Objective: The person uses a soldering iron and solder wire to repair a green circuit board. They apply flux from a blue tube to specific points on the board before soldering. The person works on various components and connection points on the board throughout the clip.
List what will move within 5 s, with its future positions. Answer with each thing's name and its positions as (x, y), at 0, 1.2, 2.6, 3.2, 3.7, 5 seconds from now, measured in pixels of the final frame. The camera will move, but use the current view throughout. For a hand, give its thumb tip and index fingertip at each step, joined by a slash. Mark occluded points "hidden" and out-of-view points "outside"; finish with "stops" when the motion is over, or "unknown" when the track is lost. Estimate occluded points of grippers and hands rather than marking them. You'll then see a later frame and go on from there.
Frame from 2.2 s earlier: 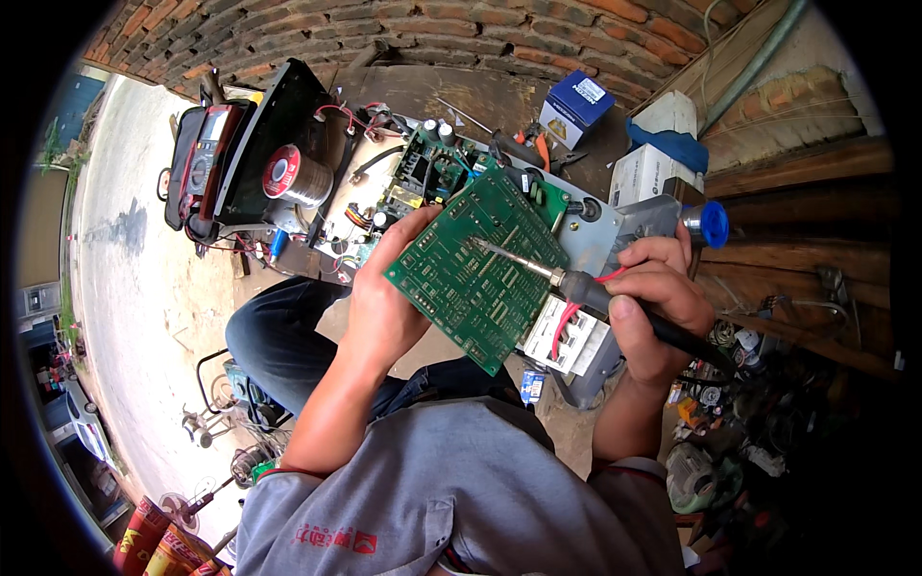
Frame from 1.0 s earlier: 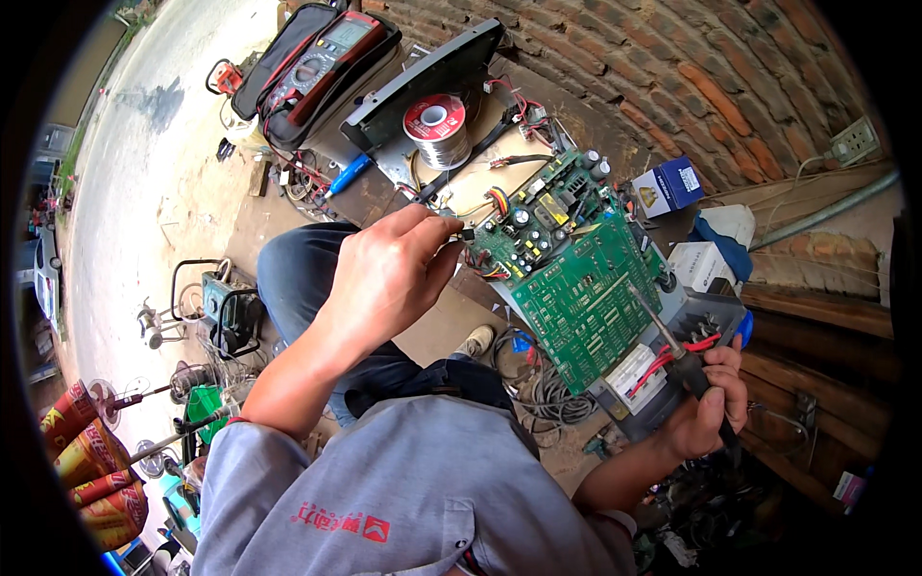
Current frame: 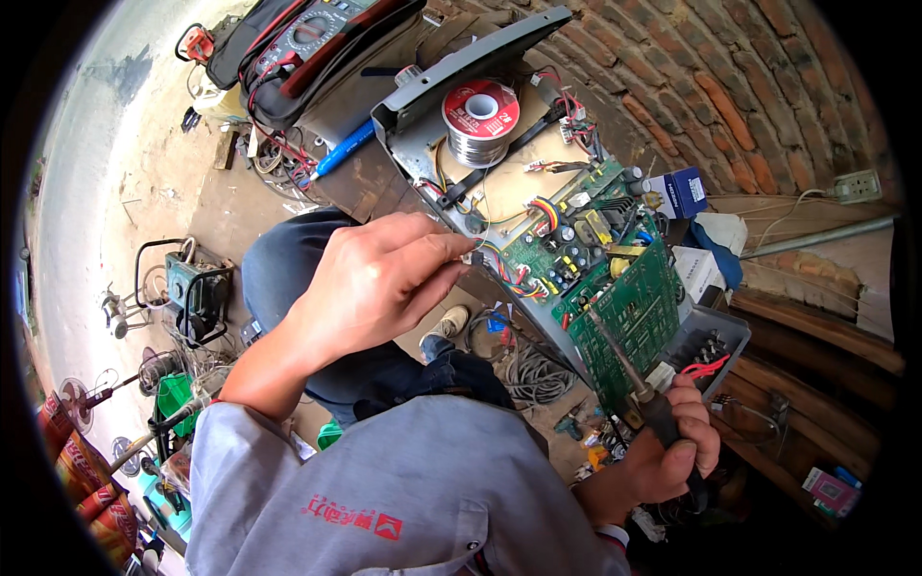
soldering iron: (655, 410) (539, 402) (507, 331) stops
small black electronic component: (474, 245) (458, 300) (467, 282) (468, 281) hidden (469, 280)
left hand: (449, 269)/(464, 244) (448, 308)/(452, 296) (458, 287)/(457, 279) (458, 286)/(455, 281) unknown
right hand: (681, 460)/(685, 423) (557, 426)/(557, 401) (521, 343)/(514, 333) (518, 341)/(513, 331) (520, 340)/(515, 330) (523, 335)/(515, 327)

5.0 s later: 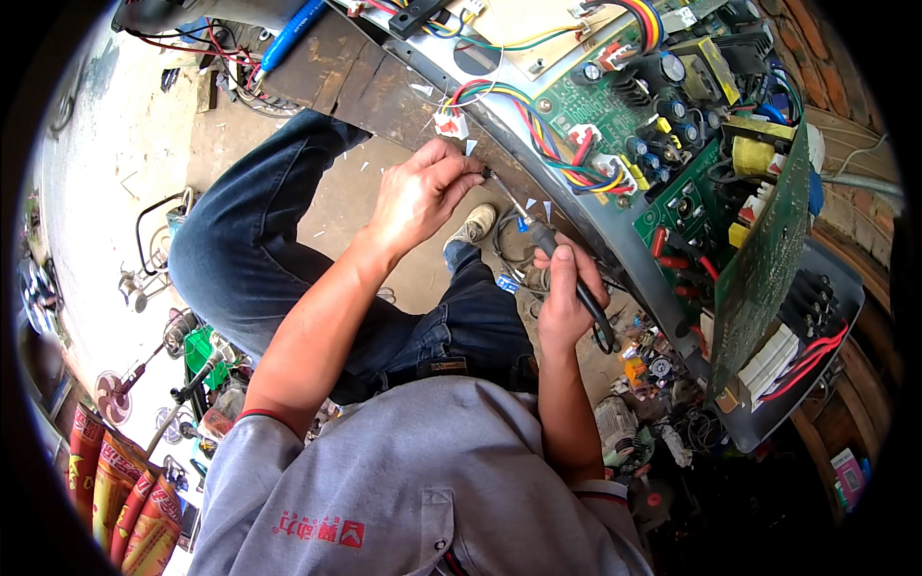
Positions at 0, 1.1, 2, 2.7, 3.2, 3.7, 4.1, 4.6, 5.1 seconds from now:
soldering iron: (543, 238) (526, 241) (521, 239) (522, 243) (516, 241) (521, 233) (531, 233) (543, 239) (544, 242)
left hand: (476, 182)/(470, 172) (476, 182)/(470, 169) (473, 184)/(476, 167) (472, 181)/(472, 165) (474, 179)/(475, 166) (475, 179)/(478, 166) (473, 176)/(475, 165) (465, 182)/(471, 156) (414, 220)/(415, 202)
right hand: (566, 248)/(553, 235) (534, 259)/(543, 240) (527, 261)/(537, 243) (526, 267)/(536, 249) (516, 263)/(524, 244) (522, 253)/(526, 234) (538, 248)/(539, 230) (548, 262)/(557, 240) (554, 255)/(553, 237)

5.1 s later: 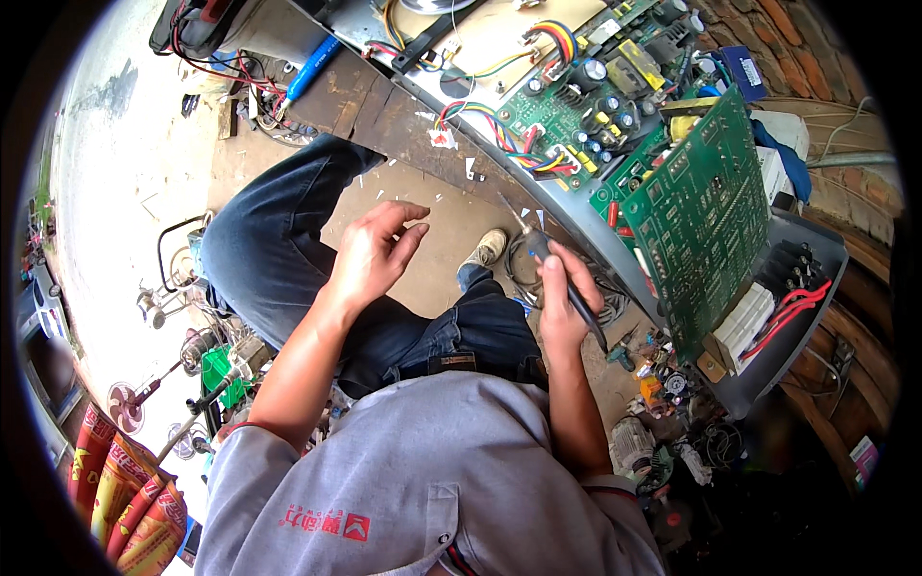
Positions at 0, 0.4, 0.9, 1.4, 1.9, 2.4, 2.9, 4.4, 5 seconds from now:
green circuit board: (700, 223) (700, 223) (703, 214) (726, 205) (727, 323) (713, 272) (706, 265) (677, 210) (679, 218)
soldering iron: (540, 248) (544, 339) (838, 345) (848, 259) (860, 290) (854, 280) (853, 288) (836, 309) (830, 309)
left hand: (422, 231)/(423, 215) (435, 257)/(435, 239) (655, 265)/(610, 141) (709, 258)/(706, 113) (649, 406)/(716, 416) (625, 382)/(697, 381) (621, 385)/(690, 388) (638, 279)/(615, 164) (596, 256)/(594, 142)
right hand: (549, 258)/(549, 243) (561, 359)/(563, 342) (812, 426)/(846, 361) (816, 295)/(840, 263) (834, 367)/(855, 323) (822, 362)/(851, 311) (816, 363)/(848, 320) (794, 375)/(821, 334) (791, 363)/(820, 334)

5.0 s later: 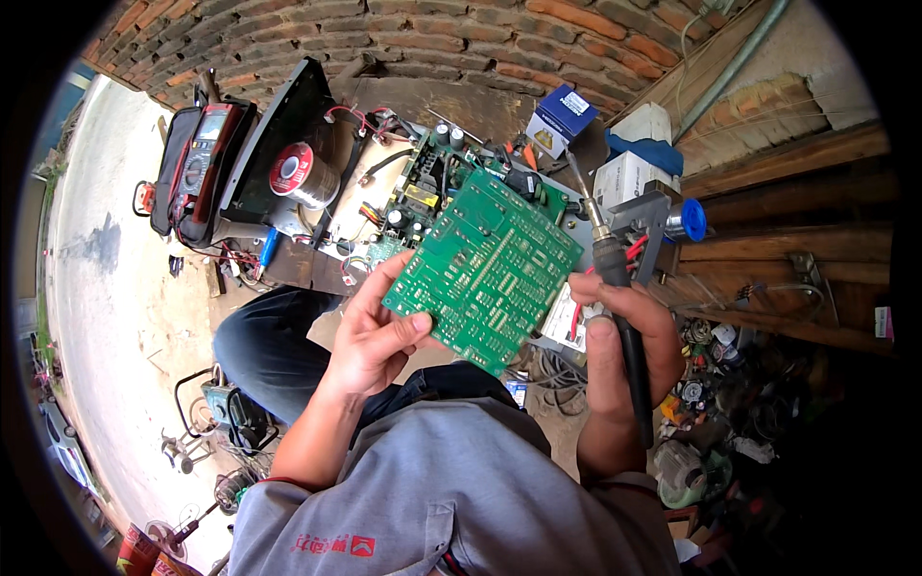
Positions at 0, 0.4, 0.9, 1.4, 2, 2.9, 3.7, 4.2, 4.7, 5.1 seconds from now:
soldering iron: (611, 262) (612, 261) (637, 268) (665, 325) (653, 300) (718, 346) (695, 315) (566, 306) (556, 305) (552, 304)
short thin wire: hidden hidden hidden hidden hidden hidden (379, 336) (429, 232) (424, 243) (433, 243)
left hand: (424, 316)/(419, 252) (407, 271)/(412, 226) (428, 285)/(383, 218) (366, 298)/(340, 244) (303, 321)/(293, 289) (381, 315)/(382, 303) (375, 339)/(372, 331) (413, 243)/(405, 232) (408, 254)/(405, 245) (413, 251)/(413, 242)
right hand: (593, 320)/(611, 285) (595, 316)/(609, 283) (622, 333)/(634, 295) (653, 300)/(677, 299) (654, 276)/(672, 277) (715, 323)/(732, 322) (719, 373)/(718, 315) (573, 347)/(596, 301) (562, 344)/(577, 299) (557, 342)/(576, 301)

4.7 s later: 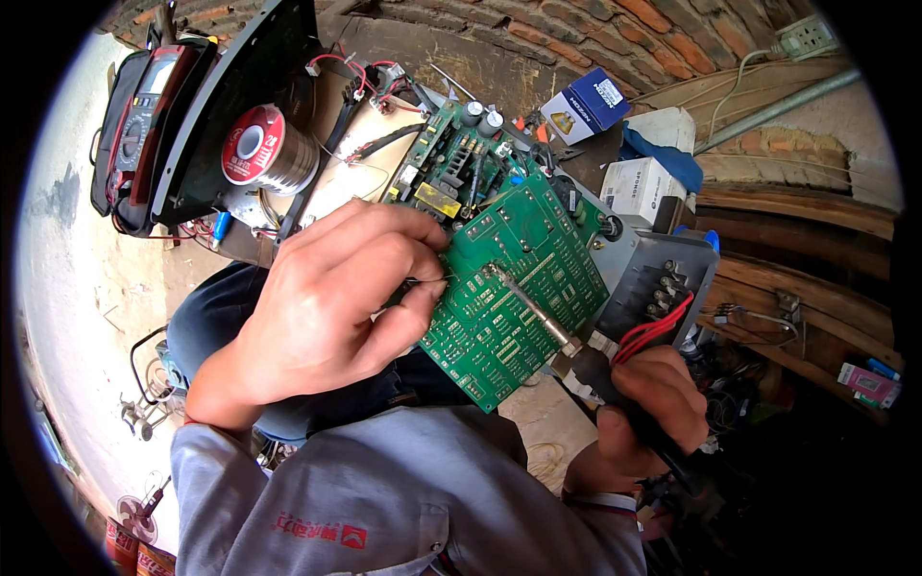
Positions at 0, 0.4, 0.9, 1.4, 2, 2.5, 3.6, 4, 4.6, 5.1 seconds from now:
soldering iron: (594, 369) (592, 368) (594, 370) (594, 368) (589, 364) (595, 366) (598, 355) (620, 352) (626, 351) (635, 315)
blue desoldering pump: (220, 228) (220, 228) (220, 228) (220, 228) (220, 228) (220, 228) (220, 213) (219, 209) (182, 244) (152, 430)
short thin wire: (444, 278) (455, 278) (467, 273) (463, 273) (463, 270) (447, 275) hidden hidden hidden hidden
left hand: (419, 289)/(419, 281) (426, 284)/(430, 276) (431, 283)/(435, 275) (429, 283)/(434, 278) (427, 283)/(435, 272) (419, 285)/(423, 277) (229, 292)/(220, 278) (249, 210)/(242, 203) (174, 265)/(165, 245) (145, 429)/(142, 437)
right hand: (593, 410)/(622, 370) (591, 412)/(620, 371) (593, 416)/(619, 375) (593, 410)/(622, 372) (591, 409)/(619, 365) (595, 408)/(623, 368) (600, 404)/(626, 352) (631, 402)/(649, 347) (635, 401)/(655, 343) (654, 356)/(669, 307)

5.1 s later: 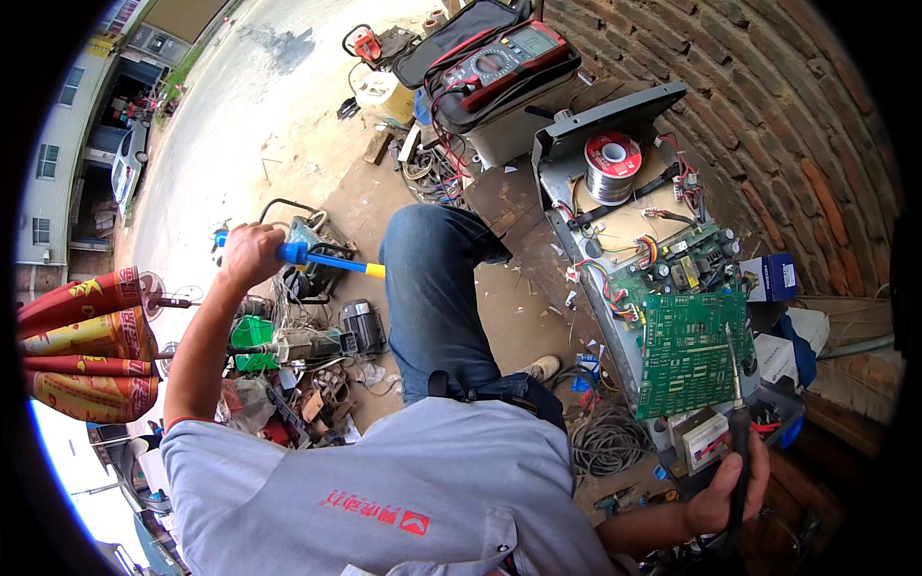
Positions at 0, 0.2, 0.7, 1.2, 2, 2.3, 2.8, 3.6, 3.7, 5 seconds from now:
soldering iron: (739, 425) (740, 426) (730, 429) (722, 419) (715, 413) (713, 408) (708, 400) (705, 402) (705, 403) hidden
blue desoldering pump: (288, 253) (320, 267) (264, 229) (620, 146) (673, 189) (675, 190) (656, 195) (656, 204) (657, 204) (646, 203)
left hand: (280, 248)/(272, 249) (316, 268)/(310, 266) (288, 235)/(282, 240) (682, 104)/(742, 103) (691, 95)/(761, 146) (680, 79)/(767, 137) (630, 80)/(723, 121) (591, 99)/(701, 119) (596, 100)/(706, 122) (575, 106)/(696, 109)
right hand: (736, 457)/(759, 433) (736, 459)/(759, 434) (725, 460)/(745, 437) (713, 447)/(738, 433) (705, 442)/(733, 425) (704, 440)/(732, 421) (705, 425)/(727, 413) stops

